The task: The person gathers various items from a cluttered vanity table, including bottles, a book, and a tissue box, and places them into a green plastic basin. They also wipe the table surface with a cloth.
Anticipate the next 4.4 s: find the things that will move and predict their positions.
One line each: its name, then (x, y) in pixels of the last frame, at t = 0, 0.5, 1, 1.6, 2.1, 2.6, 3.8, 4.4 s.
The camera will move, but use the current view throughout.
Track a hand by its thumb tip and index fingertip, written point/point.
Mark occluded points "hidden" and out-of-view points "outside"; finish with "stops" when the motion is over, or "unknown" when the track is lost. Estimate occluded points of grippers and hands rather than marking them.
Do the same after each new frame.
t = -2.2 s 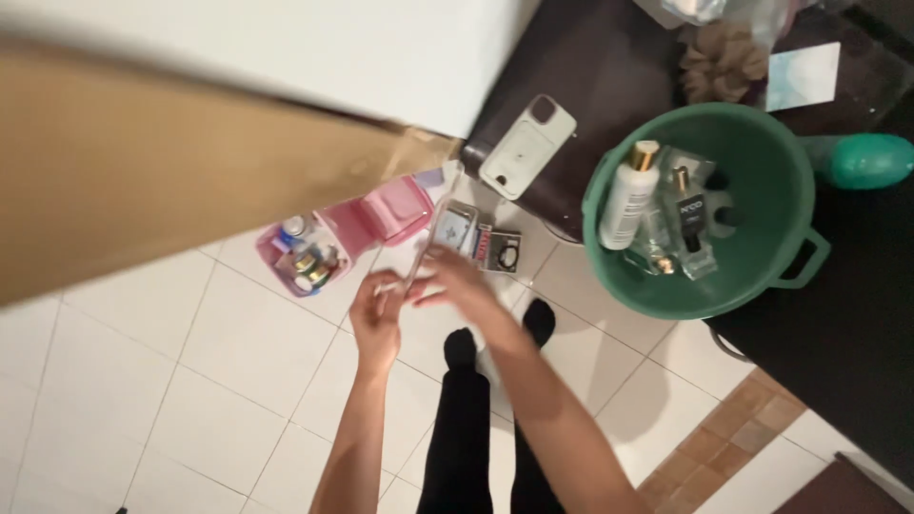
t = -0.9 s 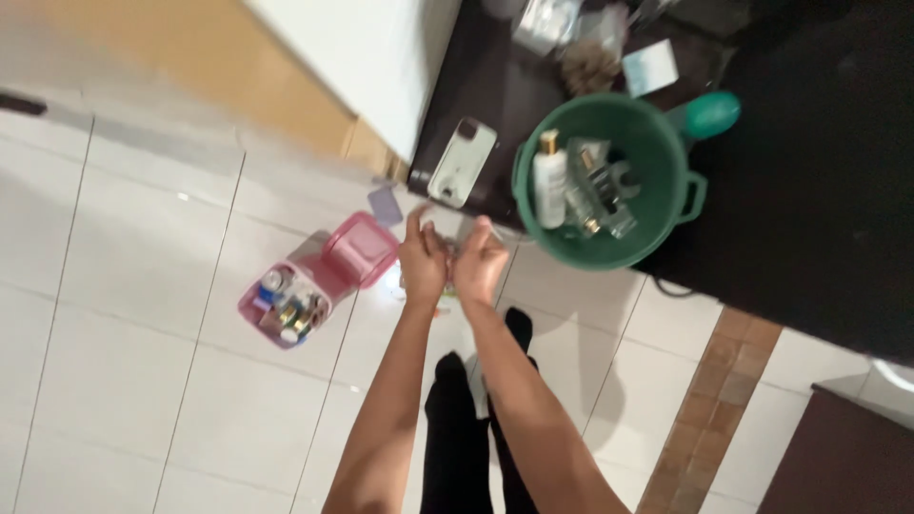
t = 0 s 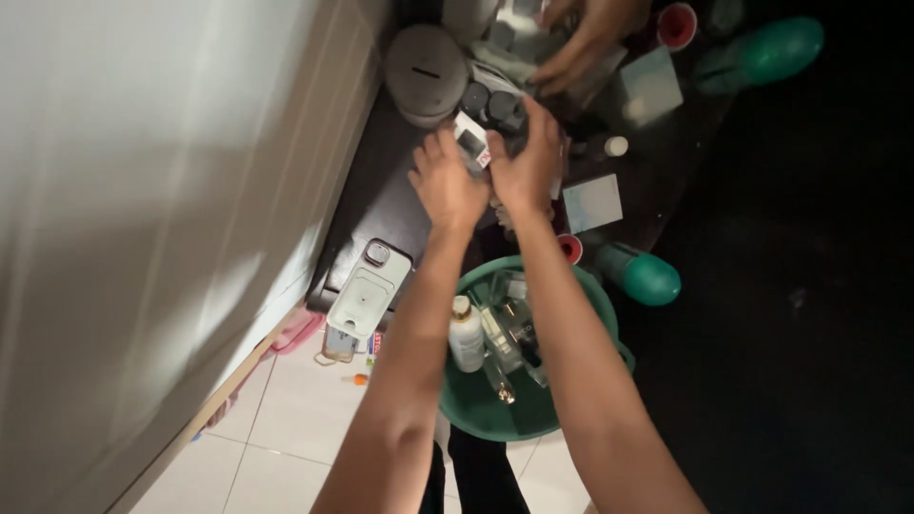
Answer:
small white box with red lettering: (473, 141) (415, 227) (365, 275) (288, 419) (331, 413) (351, 330) (349, 318) (344, 323)
clear perfume bottles with dark and silver caps: (496, 107) (502, 102) (477, 154) (484, 334) (499, 344) hidden (470, 344) (470, 344)
small bottle with round gray cap: hidden (445, 140) (445, 140) (445, 140) (445, 140) (430, 166) (464, 384) (464, 384)
white paper packet: (493, 76) (493, 76) (493, 76) (493, 76) (493, 76) (493, 76) (442, 131) (431, 224)
left hand: (483, 176)/(447, 125) (432, 241)/(383, 210) (389, 290)/(339, 254) (303, 428)/(268, 394) (347, 419)/(312, 378) (369, 350)/(324, 316) (364, 338)/(321, 309) (361, 341)/(320, 314)
right hand: (499, 136)/(527, 100) (478, 121)/(508, 73) (468, 163)/(480, 140) (523, 334)/(505, 308) (483, 354)/(503, 341) (433, 181)/(441, 162) (441, 147)/(455, 118) (449, 225)/(457, 215)

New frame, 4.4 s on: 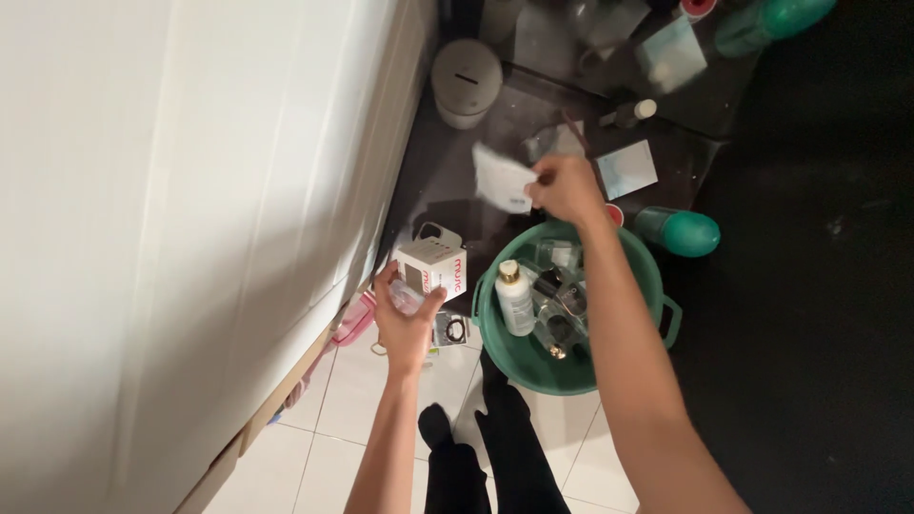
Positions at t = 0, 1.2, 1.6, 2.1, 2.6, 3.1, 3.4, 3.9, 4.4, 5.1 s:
green plastic basin: (571, 306) (571, 306) (571, 306) (571, 306) (571, 306) (594, 296) (517, 392) (468, 336) (486, 357) (486, 357)
small white box with red lettering: (431, 270) (369, 347) (358, 332) (363, 312) (369, 337) stops
gray cylindrical coin bank: (466, 81) (409, 348) (400, 315) (387, 320) (413, 345) stops
white paper packet: (503, 180) (509, 158) (509, 158) (509, 158) (509, 158) (509, 158) (509, 158) (509, 158) (509, 158) (530, 181)
brown scrunchie with clear plastic bag: (554, 147) (554, 147) (554, 147) (554, 147) (554, 147) (554, 147) (554, 147) (554, 147) (554, 147) (599, 229)
left hand: (442, 289)/(401, 262) (369, 358)/(333, 351) (375, 338)/(337, 333) (375, 328)/(347, 326) (397, 323)/(387, 310) (529, 305)/(525, 287) (471, 399)/(465, 379) (440, 361)/(431, 351) (472, 352)/(476, 339) (558, 228)/(491, 200)
right hand: (529, 179)/(536, 169) (404, 383)/(402, 322) (406, 342)/(387, 315) (386, 339)/(371, 331) (430, 352)/(430, 352) (668, 258)/(693, 231) (593, 356)/(595, 343) (519, 319)/(516, 306) (513, 321)/(516, 314) (587, 215)/(597, 191)

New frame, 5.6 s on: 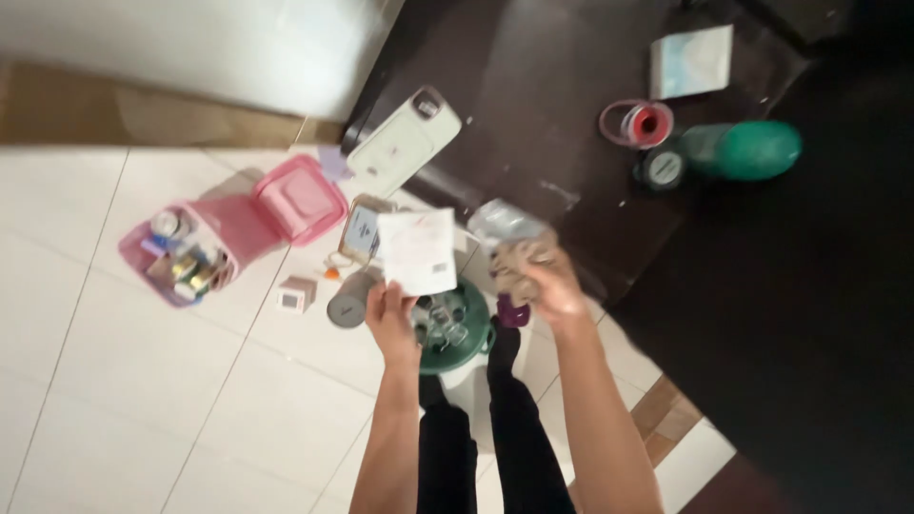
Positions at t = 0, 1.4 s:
brown scrunchie with clear plastic bag: (518, 264) (417, 307)
phone in white case: (404, 141) (376, 169)
left hand: (394, 284)/(392, 276) (380, 219)/(336, 161)
right hand: (529, 256)/(524, 235) (567, 162)/(589, 121)

